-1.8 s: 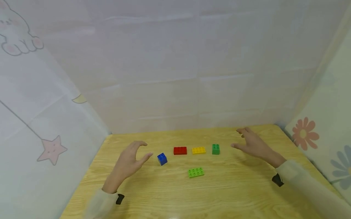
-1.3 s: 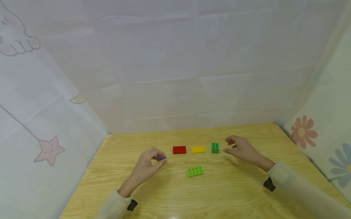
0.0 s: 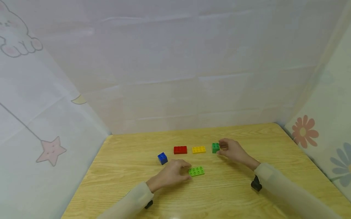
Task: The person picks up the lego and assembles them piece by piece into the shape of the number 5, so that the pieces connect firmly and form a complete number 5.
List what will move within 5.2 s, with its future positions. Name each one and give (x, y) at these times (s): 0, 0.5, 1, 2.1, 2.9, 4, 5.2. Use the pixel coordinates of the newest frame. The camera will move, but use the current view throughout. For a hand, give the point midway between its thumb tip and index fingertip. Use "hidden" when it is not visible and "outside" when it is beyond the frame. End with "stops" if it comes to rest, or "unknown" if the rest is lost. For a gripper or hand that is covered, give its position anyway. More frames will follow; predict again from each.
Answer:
dark green square brick: (216, 148) (216, 148) (216, 148) (214, 147) (209, 154) (200, 167) (200, 170)
right hand: (213, 147) (213, 147) (213, 147) (212, 147) (206, 154) (197, 167) (198, 170)

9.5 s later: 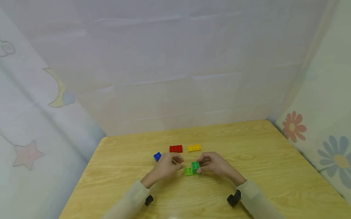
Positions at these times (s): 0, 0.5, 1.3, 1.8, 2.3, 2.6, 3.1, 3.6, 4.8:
red rectangular brick: (176, 149) (176, 149) (176, 149) (177, 149) (177, 148) (178, 146) (179, 148) (183, 155) (191, 163)
left hand: (180, 164) (174, 151) (172, 146) (172, 149) (172, 149) (173, 147) (175, 149) (180, 155) (187, 164)

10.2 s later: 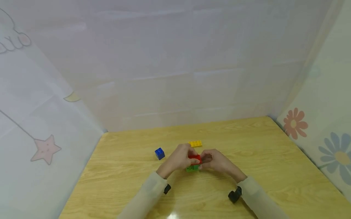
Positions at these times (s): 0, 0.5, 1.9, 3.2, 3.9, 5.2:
blue square brick: (160, 153) (160, 153) (160, 153) (160, 153) (161, 154) (176, 152)
left hand: (195, 160) (195, 160) (188, 154) (156, 154) (157, 154) (172, 152)

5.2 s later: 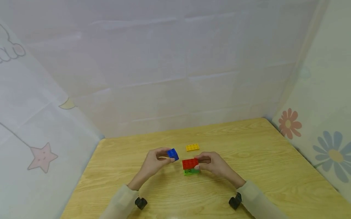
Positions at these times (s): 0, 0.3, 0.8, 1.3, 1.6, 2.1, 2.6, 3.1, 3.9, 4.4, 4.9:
blue square brick: (173, 155) (175, 157) (181, 158) (184, 159) stops
left hand: (169, 155) (172, 158) (177, 159) (180, 159) (182, 158) stops

